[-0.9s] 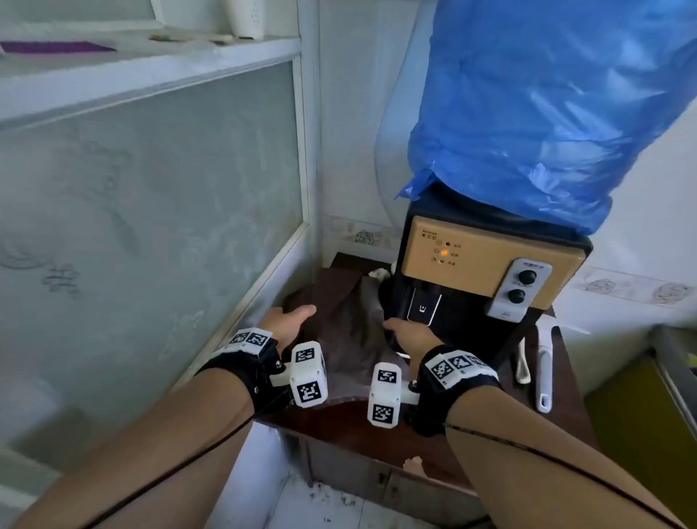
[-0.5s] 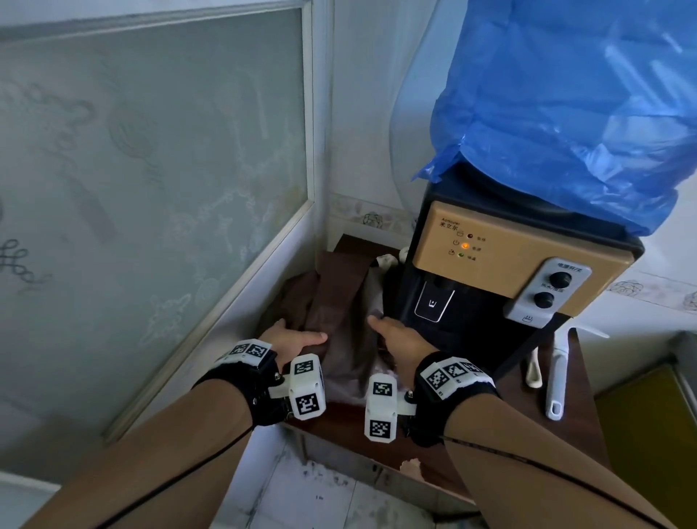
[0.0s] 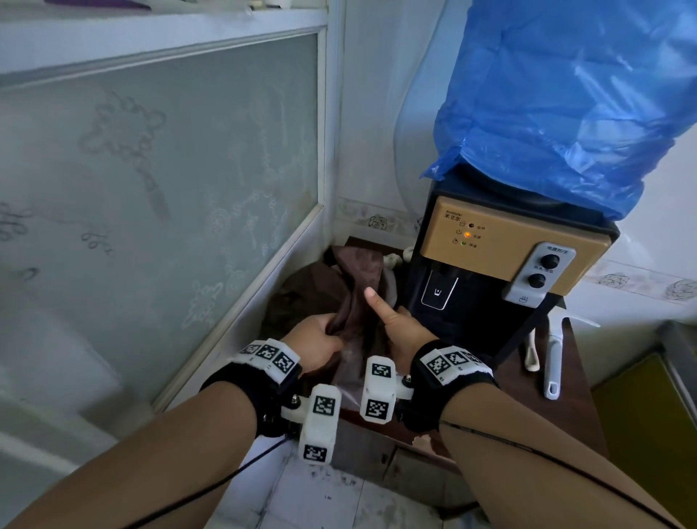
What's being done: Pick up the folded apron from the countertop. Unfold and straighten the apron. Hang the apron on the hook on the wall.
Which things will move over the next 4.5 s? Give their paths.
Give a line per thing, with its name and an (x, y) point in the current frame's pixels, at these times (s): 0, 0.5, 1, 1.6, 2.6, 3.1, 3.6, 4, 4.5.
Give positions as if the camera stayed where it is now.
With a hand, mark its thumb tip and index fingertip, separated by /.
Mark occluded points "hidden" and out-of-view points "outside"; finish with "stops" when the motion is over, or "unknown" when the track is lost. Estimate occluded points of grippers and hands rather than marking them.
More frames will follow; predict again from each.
brown apron with cartoon dog print: (335, 311) (283, 344) (287, 433) (282, 509) outside outside outside outside hidden
left hand: (348, 342)/(359, 333) (344, 429)/(351, 408) (151, 333)/(240, 385) (294, 468)/(292, 384) (178, 442)/(232, 417) (227, 453)/(263, 404) outside (93, 518)/(93, 475) unknown
right hand: (362, 283)/(390, 301) (333, 354)/(339, 341) (343, 482)/(329, 420) (446, 431)/(418, 428) (449, 425)/(416, 404) (424, 524)/outside outside/(370, 470) outside unknown

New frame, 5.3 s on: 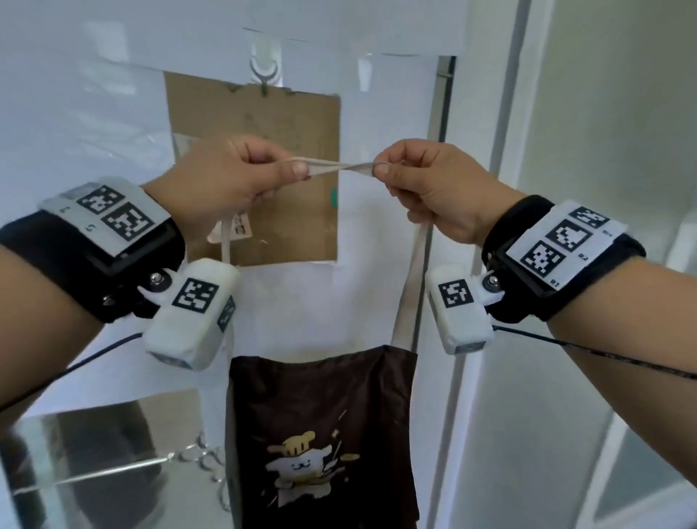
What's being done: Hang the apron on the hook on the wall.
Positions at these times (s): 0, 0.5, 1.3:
brown apron with cartoon dog print: (322, 453) (279, 358) (263, 402)
left hand: (308, 161)/(308, 176) (247, 58)/(238, 72) (263, 115)/(242, 111)
right hand: (375, 174)/(381, 175) (306, 73)/(312, 80) (280, 126)/(289, 144)

